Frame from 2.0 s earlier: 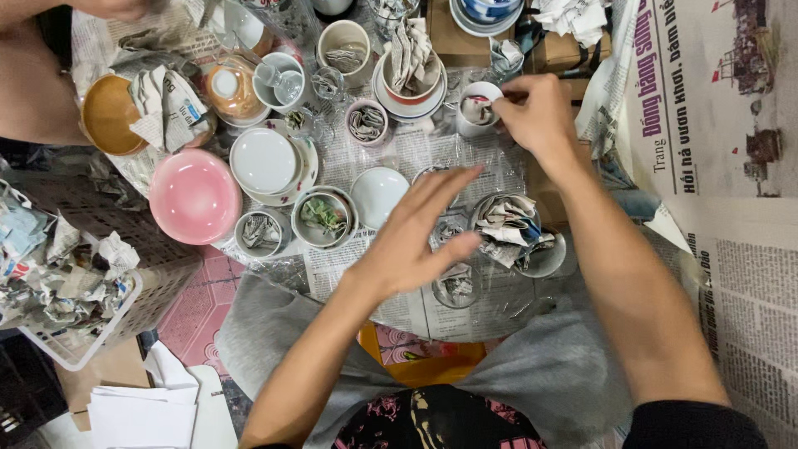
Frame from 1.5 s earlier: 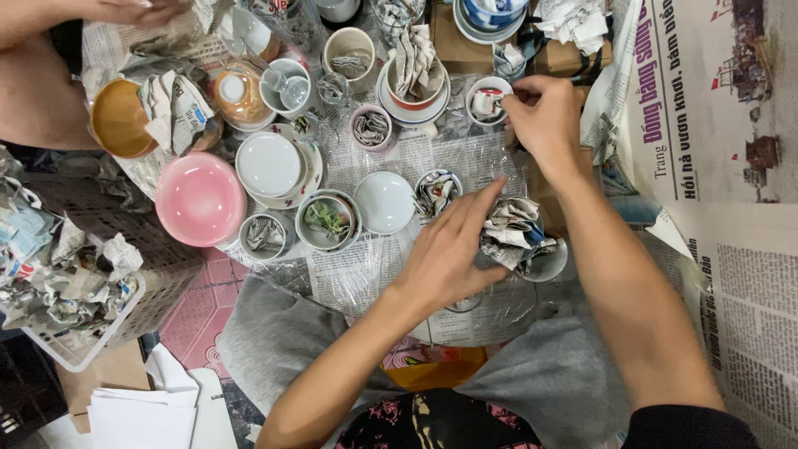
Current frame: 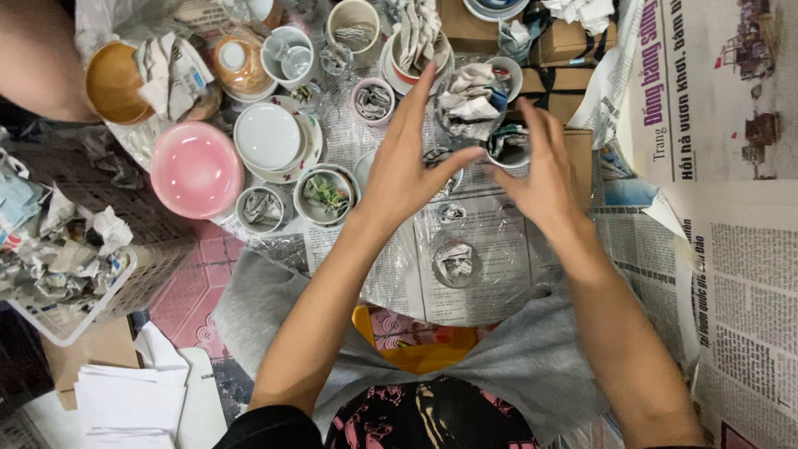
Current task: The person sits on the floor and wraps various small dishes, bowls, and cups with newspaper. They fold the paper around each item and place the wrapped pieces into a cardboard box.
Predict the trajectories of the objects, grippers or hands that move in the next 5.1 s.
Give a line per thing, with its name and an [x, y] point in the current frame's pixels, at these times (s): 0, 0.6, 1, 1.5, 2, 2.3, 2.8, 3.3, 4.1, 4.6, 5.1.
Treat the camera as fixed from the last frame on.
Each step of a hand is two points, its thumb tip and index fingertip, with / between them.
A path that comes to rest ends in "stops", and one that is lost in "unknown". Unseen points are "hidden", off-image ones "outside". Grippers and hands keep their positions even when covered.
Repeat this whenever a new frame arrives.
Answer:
clear tumbler with paper wad: [456, 263] [460, 268] [497, 256] [539, 194] [534, 189] stops
small shot glass with paper wad: [451, 215] [451, 215] [460, 216] [494, 182] stops
small pale white dish: [368, 171] [368, 171] [368, 171] [368, 171] [368, 171] [369, 192] [384, 210] [322, 210] [253, 137] [259, 138] [265, 133]
left hand: [474, 155]/[425, 65] [426, 261]/[423, 221] [452, 237]/[445, 208] [484, 205]/[474, 183] [475, 221]/[460, 199] [376, 205]/[399, 210] [391, 223]/[403, 226] [313, 235]/[338, 252] [225, 158]/[234, 179] [227, 167]/[229, 183] [282, 243]/[238, 190]
right hand: [490, 171]/[527, 101] [445, 294]/[484, 222] [477, 275]/[506, 225] [512, 212]/[554, 167] [511, 214]/[580, 168] [453, 252]/[455, 243] [419, 266]/[425, 241] [357, 233]/[360, 224] [258, 154]/[276, 155] [313, 181]/[326, 165] [354, 215]/[351, 204]

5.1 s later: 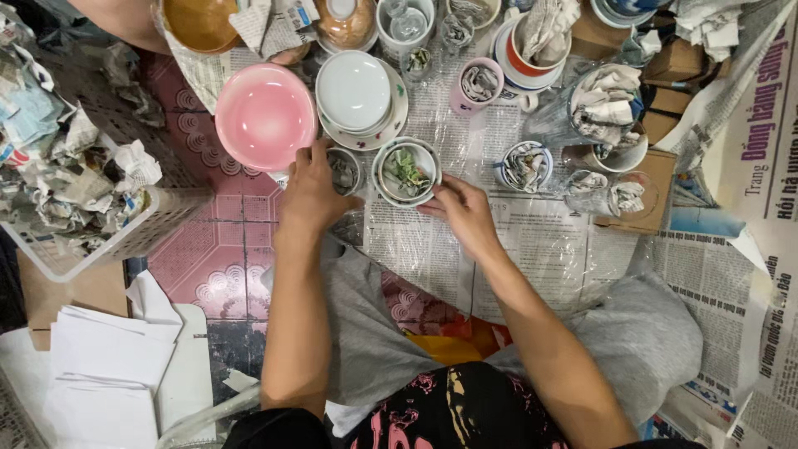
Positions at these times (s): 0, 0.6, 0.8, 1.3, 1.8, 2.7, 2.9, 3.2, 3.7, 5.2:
small white cup with grey newspaper: [340, 172] [412, 165] [421, 165] [453, 144] [482, 143] [482, 131] stops
stacked bowls with green paper: [407, 172] [414, 166] [419, 170] [449, 153] [474, 151] [472, 139] stops
newspaper sheet with red headline: [274, 22] [274, 22] [274, 22] [274, 22] [274, 22] [274, 22] [274, 22] [272, 14] [288, 81] [508, 246]
left hand: [362, 204]/[327, 140] [420, 202]/[397, 127] [429, 197]/[409, 125] [465, 196]/[443, 102] [466, 158]/[446, 123] [404, 131]/[390, 113] [264, 38]/[225, 33] [257, 17]/[223, 12] [287, 113]/[266, 99] [471, 255]/[496, 228]
right hand: [439, 188]/[431, 176] [440, 185]/[428, 174] [443, 187]/[430, 176] [469, 181]/[461, 165] [482, 181]/[475, 169] [423, 221]/[423, 210] [410, 219]/[413, 207] [379, 213]/[380, 193] [397, 214]/[393, 195] [540, 270]/[537, 224]

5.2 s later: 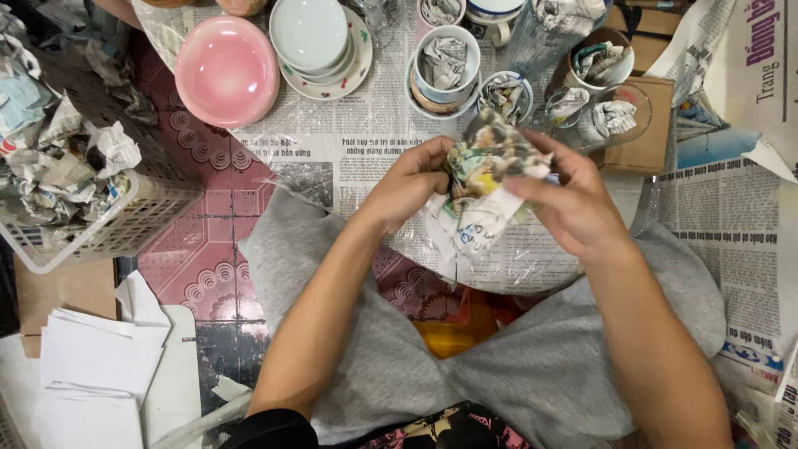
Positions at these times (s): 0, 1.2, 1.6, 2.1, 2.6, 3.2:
newspaper sheet with red headline: [487, 185] [458, 191] [450, 175] [469, 177] [462, 198] [456, 188]
left hand: [445, 190]/[470, 157] [413, 151]/[424, 152] [405, 124]/[414, 128] [421, 155]/[423, 179] [400, 153]/[382, 150] [383, 176]/[393, 166]
right hand: [514, 181]/[509, 137] [541, 152]/[544, 120] [530, 166]/[528, 159] [570, 132]/[529, 137] [510, 214]/[505, 186] [495, 200]/[489, 175]

